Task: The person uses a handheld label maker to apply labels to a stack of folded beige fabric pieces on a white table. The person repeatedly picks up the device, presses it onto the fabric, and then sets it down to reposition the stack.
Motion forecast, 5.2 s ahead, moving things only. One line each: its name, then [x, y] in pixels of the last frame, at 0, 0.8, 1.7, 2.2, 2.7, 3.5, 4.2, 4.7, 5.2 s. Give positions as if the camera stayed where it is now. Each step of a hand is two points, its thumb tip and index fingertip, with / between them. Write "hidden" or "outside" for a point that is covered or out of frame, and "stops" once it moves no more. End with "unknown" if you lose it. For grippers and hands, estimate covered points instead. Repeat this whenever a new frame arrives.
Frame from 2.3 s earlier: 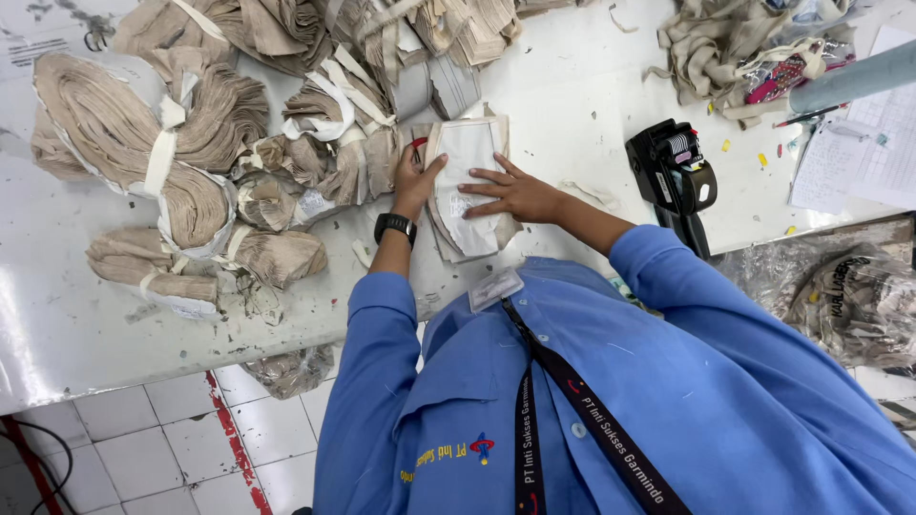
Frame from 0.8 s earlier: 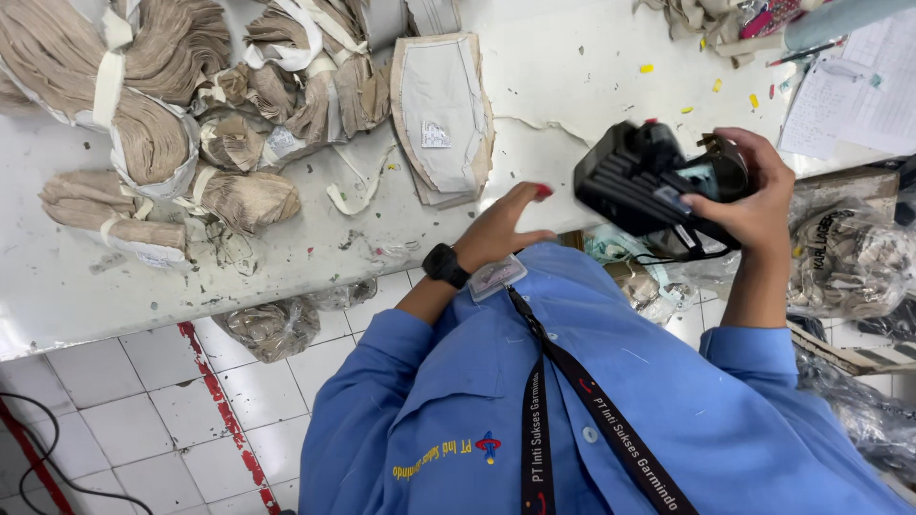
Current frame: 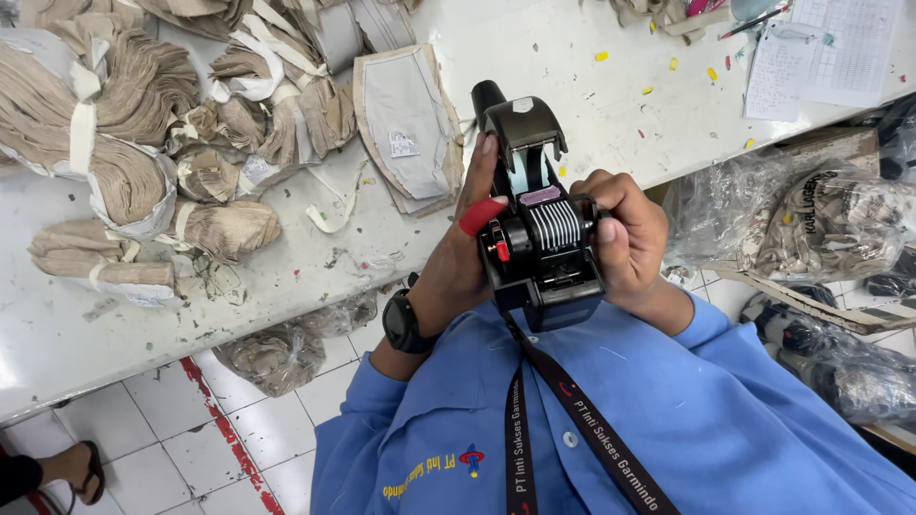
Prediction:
black handheld label gun: [537, 222] [580, 221] [587, 215] [574, 221] [575, 230] [581, 222] [581, 224] [568, 226] [563, 231]
left hand: [507, 224]/[505, 156] [576, 245]/[551, 189] [578, 240]/[558, 185] [572, 240]/[551, 188] [565, 250]/[550, 195] [575, 251]/[554, 188] [580, 251]/[558, 191] [572, 252]/[541, 193] [566, 253]/[541, 199]
right hand: [610, 223]/[585, 223] [656, 213]/[623, 238] [653, 208]/[640, 252] [628, 233]/[616, 248] [634, 287]/[630, 233] [657, 253]/[630, 220] [645, 231]/[631, 254] [637, 233]/[626, 257] [620, 261]/[610, 238]

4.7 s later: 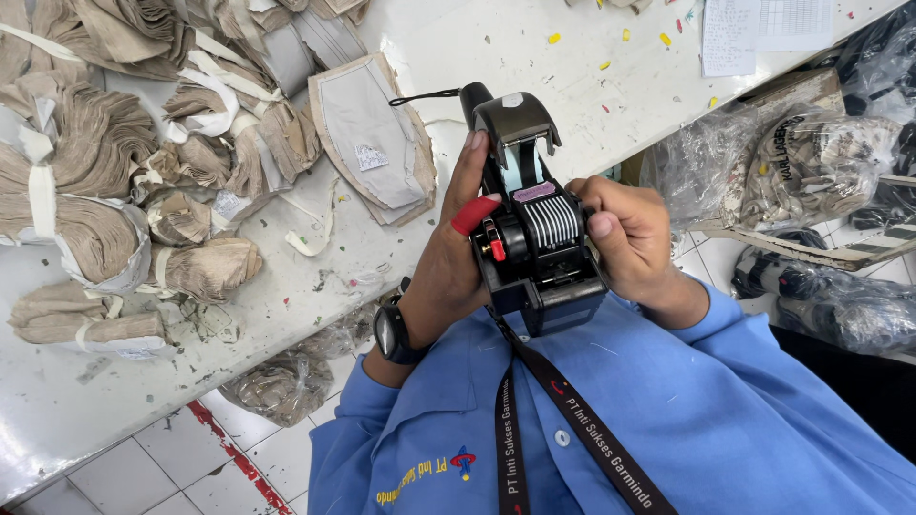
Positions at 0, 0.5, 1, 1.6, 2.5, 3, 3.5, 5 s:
black handheld label gun: [531, 219] [528, 225] [531, 225] [527, 210] [525, 203] [552, 194] [544, 191] [522, 213]
left hand: [544, 242]/[502, 189] [538, 244]/[502, 195] [541, 246]/[504, 196] [538, 236]/[496, 188] [531, 228]/[496, 178] [559, 227]/[521, 170] [556, 226]/[519, 168] [519, 230]/[494, 191]
right hand: [604, 213]/[599, 237] [590, 244]/[579, 222] [647, 255]/[582, 225] [618, 204]/[596, 213] [615, 195]/[594, 208] [639, 192]/[624, 204] [639, 192]/[608, 191] [615, 204]/[615, 224]

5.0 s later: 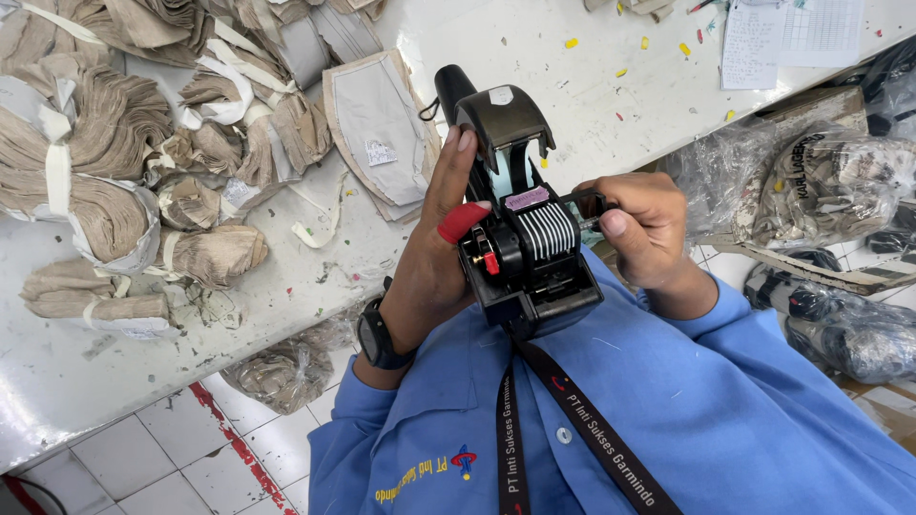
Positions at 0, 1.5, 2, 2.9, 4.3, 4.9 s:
black handheld label gun: [521, 217] [492, 198] [498, 205] [509, 212] stops
left hand: [516, 234]/[492, 194] [489, 210]/[455, 176] [480, 216]/[465, 177] [494, 227]/[476, 188] [494, 218]/[469, 187] [499, 222]/[467, 188]
right hand: [616, 213]/[616, 233] [572, 206]/[574, 177] [581, 212]/[572, 181] [610, 242]/[581, 189] [590, 223]/[574, 192] [603, 200]/[571, 212]

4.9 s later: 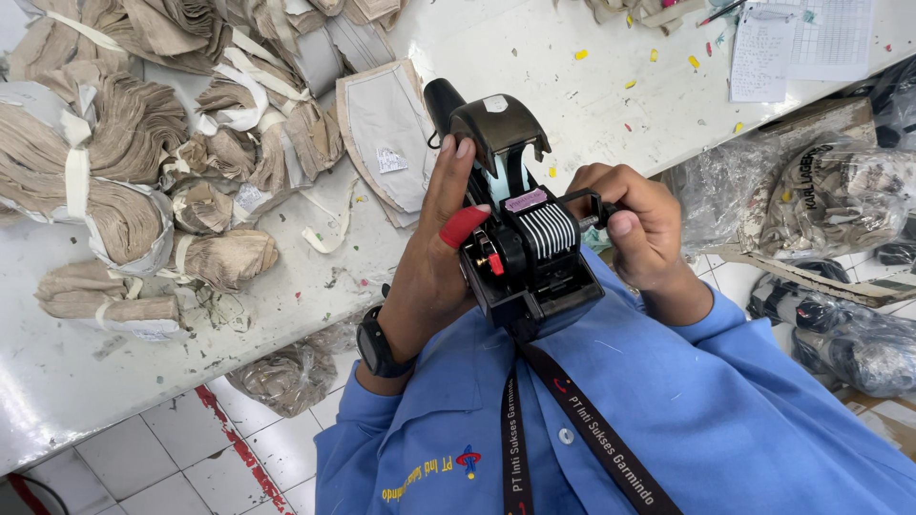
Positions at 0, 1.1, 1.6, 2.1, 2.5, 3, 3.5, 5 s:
black handheld label gun: [522, 222] [530, 224] [529, 224] [536, 218] [532, 212] [524, 207] [520, 200] [532, 201]
left hand: [516, 233]/[486, 200] [527, 238]/[499, 204] [526, 237]/[496, 204] [529, 229]/[502, 196] [521, 218]/[498, 189] [516, 215]/[493, 183] [507, 209]/[486, 172] [518, 211]/[504, 175]
right hand: [620, 212]/[586, 223] [623, 224]/[602, 227] [623, 231]/[591, 219] [635, 202]/[607, 234] [609, 203]/[596, 222] [611, 226]/[591, 192] [659, 218]/[599, 162] [619, 199]/[597, 198]

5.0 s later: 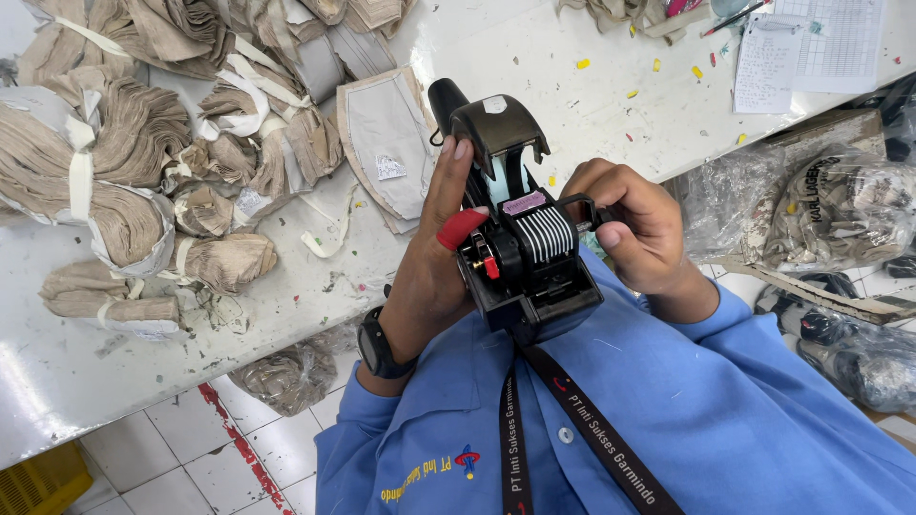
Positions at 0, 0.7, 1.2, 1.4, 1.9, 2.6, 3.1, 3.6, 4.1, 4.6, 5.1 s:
black handheld label gun: [521, 223] [522, 226] [587, 261] [586, 166] [588, 93] [574, 87] [574, 87] [574, 87] [575, 95] [560, 103] [462, 143]
small stack of beige fabric pieces: hidden hidden hidden hidden hidden [392, 143] [375, 122] [391, 134] [388, 148] stops
left hand: [504, 236]/[489, 202] [521, 246]/[492, 208] [566, 304]/[563, 189] [521, 229]/[487, 178] [415, 218]/[407, 190] [392, 155]/[360, 132] [350, 111]/[325, 112] [366, 108]/[351, 85] [296, 392]/[459, 363] unknown
right hand: [604, 228]/[585, 223] [579, 231]/[562, 229] [650, 277]/[585, 206] [612, 207]/[618, 172] [589, 130]/[621, 114] [397, 143]/[395, 123] [377, 103]/[388, 87] [504, 126]/[542, 75] [570, 142]/[581, 138] [573, 148]/[581, 148] [494, 181]/[493, 166]

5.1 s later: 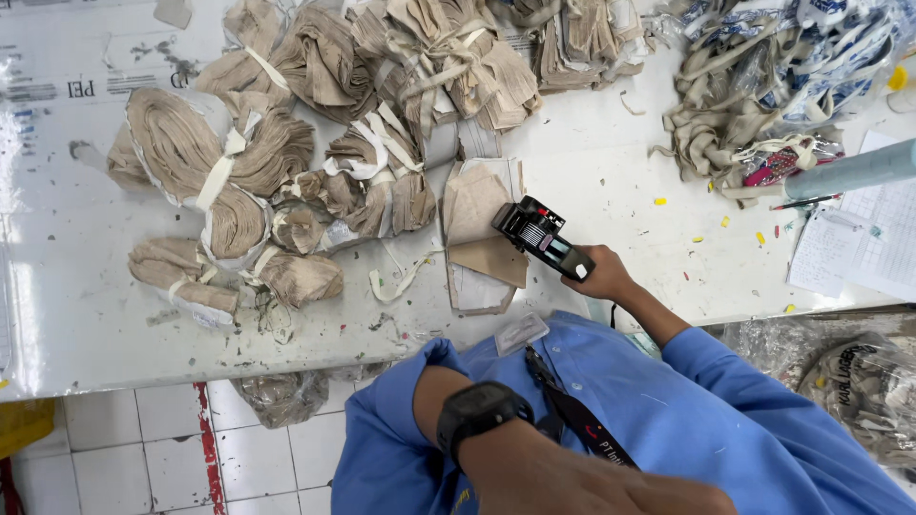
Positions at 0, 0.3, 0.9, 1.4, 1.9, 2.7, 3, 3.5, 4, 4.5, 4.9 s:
black handheld label gun: [541, 237] [540, 239] [545, 266] [578, 274] [543, 258] [560, 266] [557, 264] [552, 261] [541, 253] [553, 260] [551, 253]
right hand: [563, 280]/[565, 267] [560, 280]/[567, 263] [565, 291]/[565, 274] [601, 306]/[601, 287] [562, 281]/[567, 267] [565, 281]/[574, 268] [566, 281]/[569, 267] [568, 276]/[577, 268] [564, 280]/[562, 257] [570, 284]/[574, 268] [571, 285]/[570, 257]

